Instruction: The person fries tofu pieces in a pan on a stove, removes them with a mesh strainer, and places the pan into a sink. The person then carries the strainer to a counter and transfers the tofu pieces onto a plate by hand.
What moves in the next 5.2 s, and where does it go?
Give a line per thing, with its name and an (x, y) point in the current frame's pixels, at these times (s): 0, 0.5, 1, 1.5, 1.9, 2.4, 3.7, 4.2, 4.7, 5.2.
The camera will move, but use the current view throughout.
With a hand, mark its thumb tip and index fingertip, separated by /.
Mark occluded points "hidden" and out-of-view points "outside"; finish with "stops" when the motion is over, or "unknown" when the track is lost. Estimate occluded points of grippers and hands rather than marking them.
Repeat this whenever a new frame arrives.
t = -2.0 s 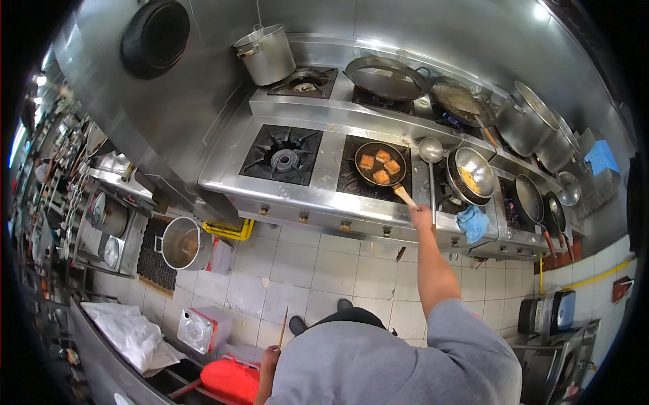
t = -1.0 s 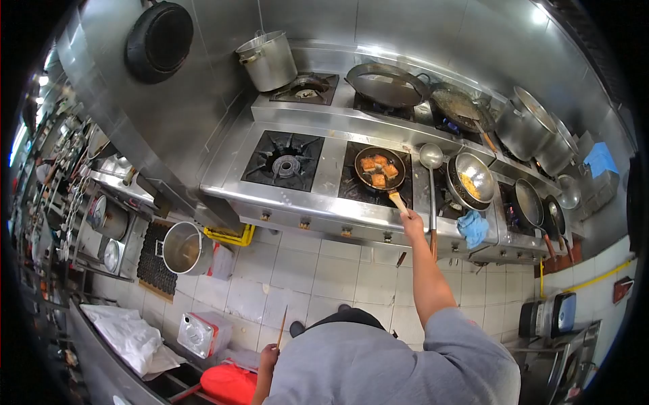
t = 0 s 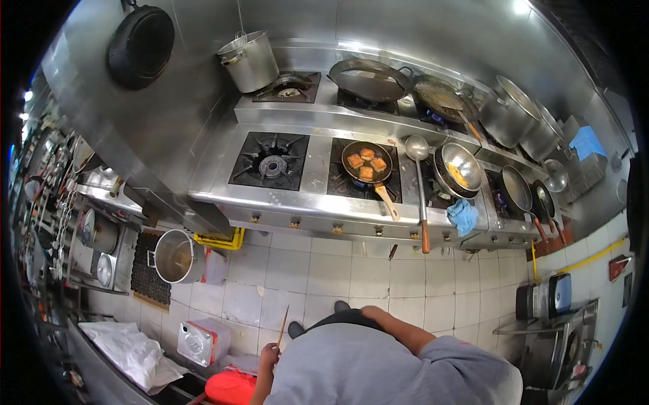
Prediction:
long wooden chopsticks: (283, 328) (282, 318) (282, 326) (276, 284) (275, 279) (348, 202) (384, 176) (380, 175) (394, 176) (398, 188)
left hand: (278, 346)/(277, 341) (276, 338)/(274, 333) (276, 345)/(275, 340) (281, 306)/(281, 303) (293, 295)/(293, 293) (293, 302)/(296, 298) (272, 346)/(273, 345) stops
right hand: (358, 313)/(358, 310) (357, 288)/(358, 286) (356, 295)/(357, 293) (318, 308)/(317, 305) (308, 310)/(306, 300) (363, 236)/(364, 224) (393, 186)/(393, 179) (392, 185)/(391, 178) (404, 189)/(404, 182) (411, 201)/(411, 194)

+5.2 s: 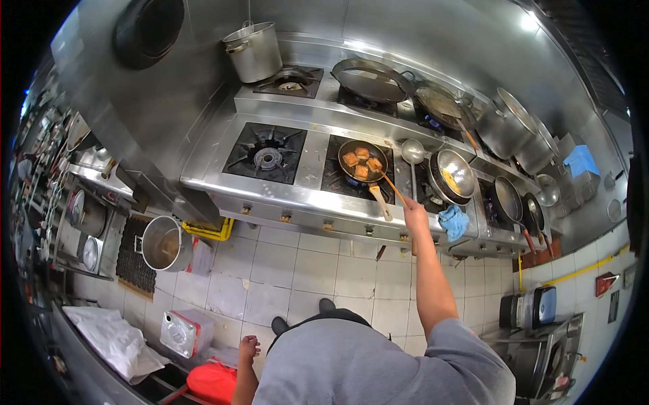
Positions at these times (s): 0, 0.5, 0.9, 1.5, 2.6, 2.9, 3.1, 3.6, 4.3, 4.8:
long wooden chopsticks: (393, 188) (382, 184) (380, 188) (390, 198) (378, 177) (377, 177) (377, 178) (377, 179) stops
right hand: (406, 203)/(405, 196) (397, 200)/(397, 192) (395, 205)/(395, 197) (406, 215)/(406, 208) (389, 188)/(390, 182) (388, 187)/(388, 181) (388, 189)/(388, 183) (390, 194)/(390, 188) (384, 196)/(384, 190) (386, 203)/(387, 197)

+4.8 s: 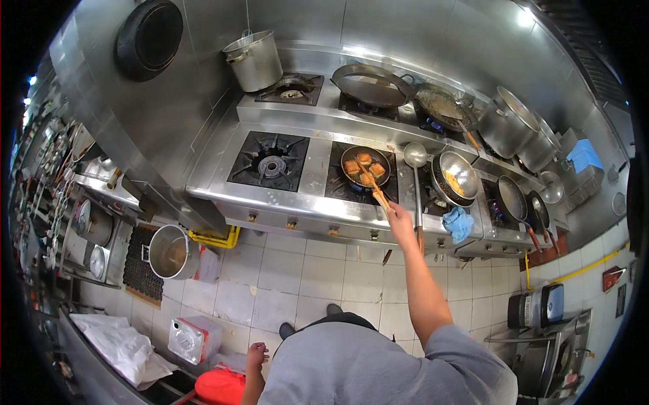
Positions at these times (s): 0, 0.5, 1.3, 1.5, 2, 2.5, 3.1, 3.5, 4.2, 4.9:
long wooden chopsticks: (376, 188) (304, 279) (316, 300) (311, 311) (348, 336) (379, 354) (391, 352) (363, 351) (323, 341) (272, 322)
left hand: (264, 343)/(264, 341) (263, 340)/(264, 338) (249, 357)/(249, 355) (247, 352)/(248, 352) (256, 345)/(256, 345) (284, 355)/(282, 353) (280, 360)/(279, 359) (262, 352)/(260, 350) (250, 337)/(251, 336) (311, 373)/(317, 362)
right hand: (389, 207)/(390, 201) (331, 290)/(332, 288) (316, 309)/(317, 305) (312, 321)/(313, 319) (359, 334)/(359, 336) (378, 357)/(376, 357) (388, 355)/(387, 355) (359, 354)/(358, 353) (353, 376)/(353, 376) (271, 341)/(275, 336)

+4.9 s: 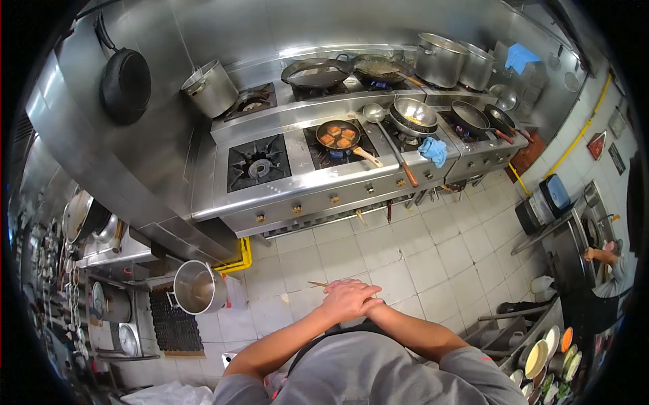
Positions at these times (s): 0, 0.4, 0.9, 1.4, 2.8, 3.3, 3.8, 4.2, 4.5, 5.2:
long wooden chopsticks: (319, 285) (330, 271) (345, 282) (420, 309) (413, 245) (414, 252) (415, 258) hidden hidden hidden
left hand: (377, 299)/(377, 287) (378, 308)/(380, 299) (336, 289)/(337, 283) (343, 330)/(349, 330) (383, 298)/(387, 296) (377, 300)/(381, 298) (342, 316)/(340, 309) (320, 347)/(319, 344) (332, 338)/(330, 333) (330, 334)/(328, 329)
right hand: (327, 302)/(328, 298) (334, 295)/(332, 293) (348, 299)/(347, 298) (418, 313)/(417, 314) (412, 254)/(411, 256) (410, 265)/(408, 267) (409, 269)/(407, 271) (404, 267)/(402, 269) (401, 266)/(400, 269) (406, 269)/(404, 271)

